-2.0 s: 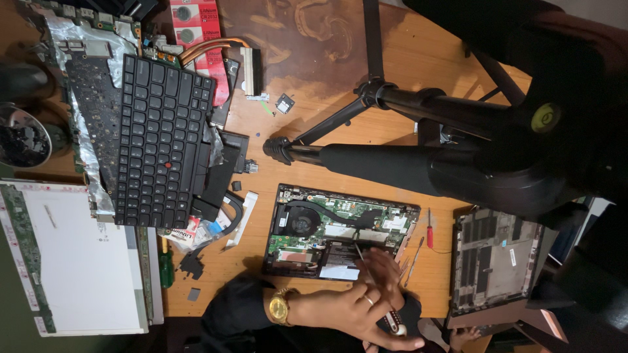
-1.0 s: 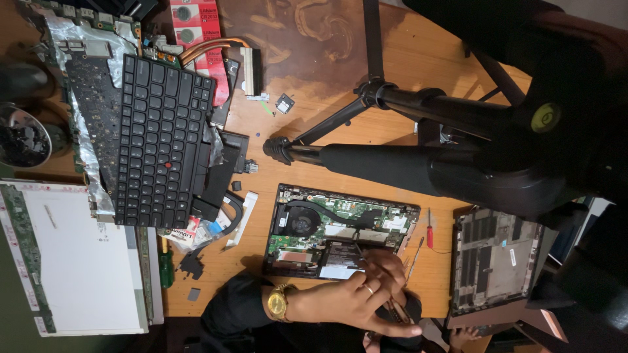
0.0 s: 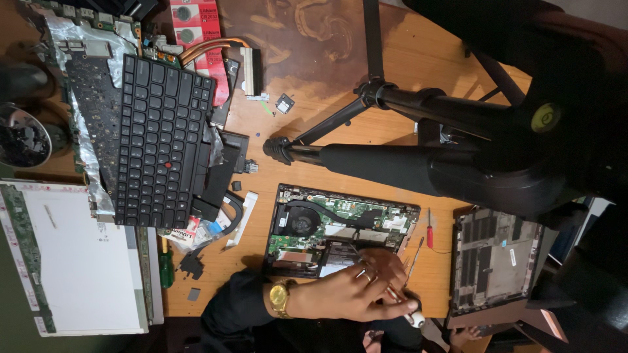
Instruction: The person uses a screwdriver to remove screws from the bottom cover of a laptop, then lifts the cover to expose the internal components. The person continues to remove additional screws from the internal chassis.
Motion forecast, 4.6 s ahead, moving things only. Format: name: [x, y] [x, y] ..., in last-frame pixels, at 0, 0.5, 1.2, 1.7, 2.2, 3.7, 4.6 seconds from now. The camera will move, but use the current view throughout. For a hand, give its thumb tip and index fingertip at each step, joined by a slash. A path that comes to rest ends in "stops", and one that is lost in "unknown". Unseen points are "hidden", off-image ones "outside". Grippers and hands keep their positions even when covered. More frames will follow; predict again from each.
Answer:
precision screwdriver with copper and white handle: [390, 289] [392, 301] [372, 311] [369, 304] [354, 311] [344, 310] [343, 308]
left hand: [388, 303]/[416, 306] [384, 307]/[407, 303] [309, 251]/[317, 242] [307, 259]/[325, 246] [307, 260]/[321, 250] [332, 261]/[328, 260] [330, 266]/[331, 260]
right hand: [389, 267]/[393, 271] [361, 261]/[369, 272] [342, 279]/[346, 276] [341, 279]/[341, 276] [332, 278]/[335, 276] [337, 295]/[339, 292] [332, 289]/[335, 286]

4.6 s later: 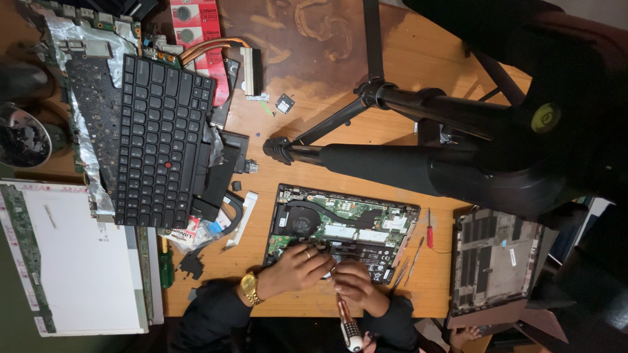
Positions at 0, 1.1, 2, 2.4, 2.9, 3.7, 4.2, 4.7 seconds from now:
precision screwdriver with copper and white handle: [342, 308] [339, 311] [362, 311] [339, 305] [341, 312] [348, 321] [339, 322] [428, 271]
left hand: [330, 266]/[331, 260] [330, 271]/[328, 261] [331, 273]/[329, 268] [327, 285]/[316, 284] [323, 281]/[321, 286] [325, 283]/[325, 283] [327, 287]/[320, 285] [331, 290]/[318, 282]
right hand: [332, 289]/[335, 286] [329, 287]/[334, 286] [337, 292]/[337, 286] [330, 295]/[331, 292] [333, 302]/[338, 301] [336, 313]/[336, 308] [332, 315]/[329, 310] [420, 278]/[426, 273]

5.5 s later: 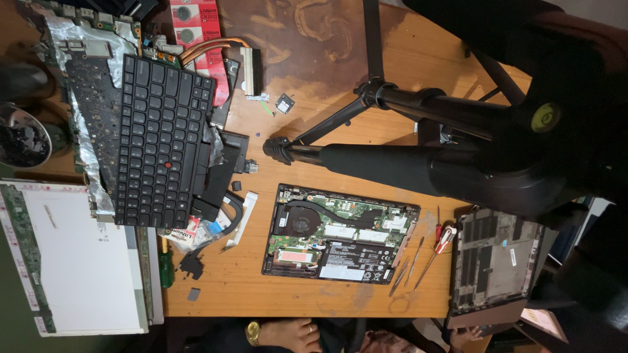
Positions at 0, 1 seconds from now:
left hand: [319, 350]/[313, 342] outside/[295, 350]
right hand: [390, 328]/[409, 321] [378, 333]/[401, 320]

